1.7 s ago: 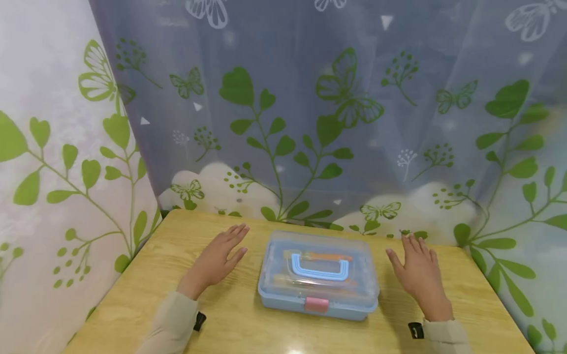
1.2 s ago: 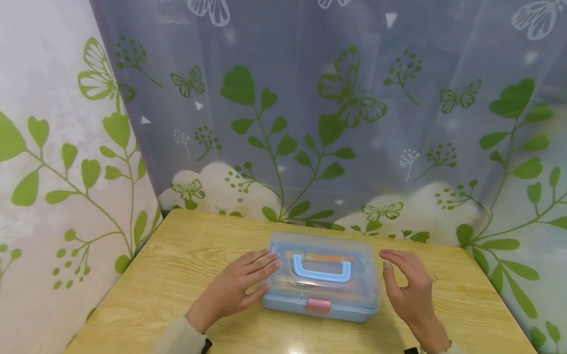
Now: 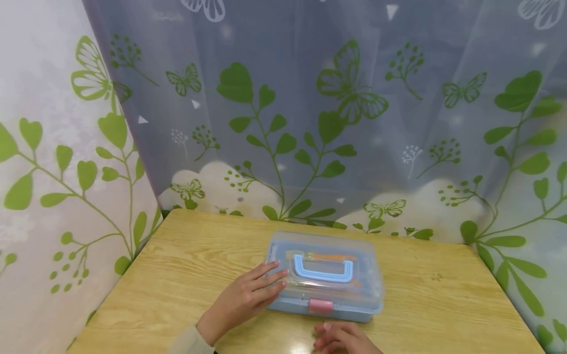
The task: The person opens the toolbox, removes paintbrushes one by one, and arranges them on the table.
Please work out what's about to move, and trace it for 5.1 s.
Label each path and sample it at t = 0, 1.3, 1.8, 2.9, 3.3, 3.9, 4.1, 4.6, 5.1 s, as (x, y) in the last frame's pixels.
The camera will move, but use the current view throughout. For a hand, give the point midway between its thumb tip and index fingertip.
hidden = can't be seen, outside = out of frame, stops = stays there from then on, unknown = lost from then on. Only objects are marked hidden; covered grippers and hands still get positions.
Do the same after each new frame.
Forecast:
right hand: (316, 321) (320, 304) (320, 304) (321, 301) (321, 304) (322, 306) (320, 307) (320, 309) (326, 319)

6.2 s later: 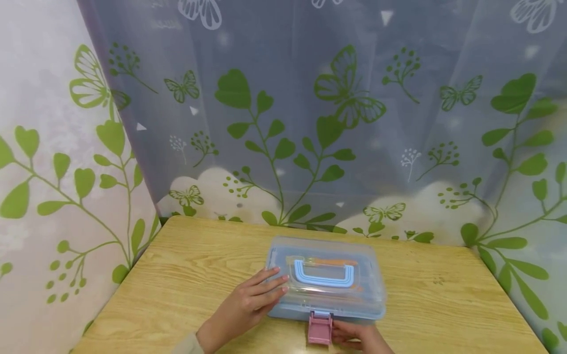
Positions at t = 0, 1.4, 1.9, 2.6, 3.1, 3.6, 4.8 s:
left hand: (285, 289) (286, 289) (286, 289) (285, 289) (285, 288) (282, 282) (287, 276)
right hand: (329, 327) (369, 286) (365, 290) (364, 292) (364, 292) (366, 292) (374, 277)

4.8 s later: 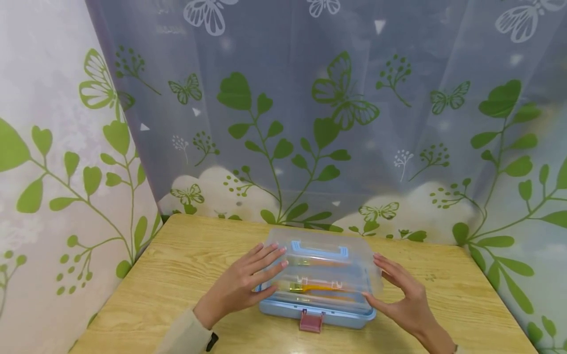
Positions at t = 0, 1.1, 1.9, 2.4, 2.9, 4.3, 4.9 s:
left hand: (284, 270) (266, 297) (257, 310) stops
right hand: (366, 272) (368, 250) (368, 238) (369, 230) (368, 224) (366, 220) (365, 220)

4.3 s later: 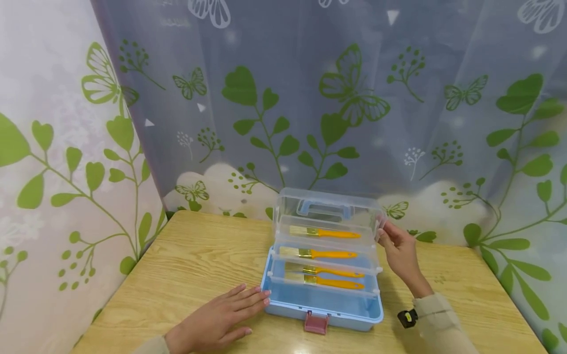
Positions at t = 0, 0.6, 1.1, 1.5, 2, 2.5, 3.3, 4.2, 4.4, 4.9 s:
right hand: (374, 220) (372, 220) (370, 220) (371, 221) (368, 224) (366, 229) (363, 238) (363, 239) (366, 242) (377, 245)

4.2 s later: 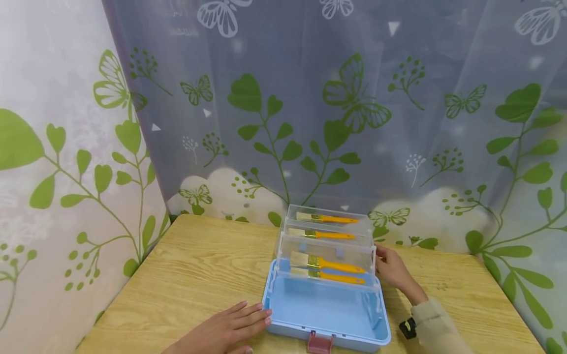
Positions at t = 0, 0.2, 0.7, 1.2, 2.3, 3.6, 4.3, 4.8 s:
right hand: (365, 244) (368, 247) (378, 250) (362, 249) (320, 260) (321, 264) (329, 268) (332, 270)

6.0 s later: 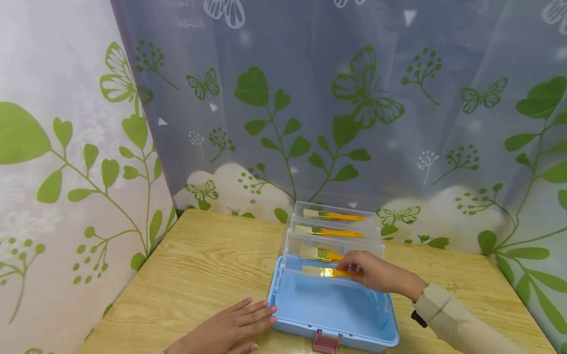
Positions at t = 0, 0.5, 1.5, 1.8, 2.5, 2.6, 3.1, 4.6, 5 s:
orange-handled paintbrush: (338, 272) (338, 271) (338, 270) (338, 270) (344, 271) (346, 271) (353, 269) (399, 271) (409, 267)
right hand: (339, 270) (340, 268) (342, 270) (343, 270) (350, 270) (351, 270) (360, 269) (405, 275) (414, 274)

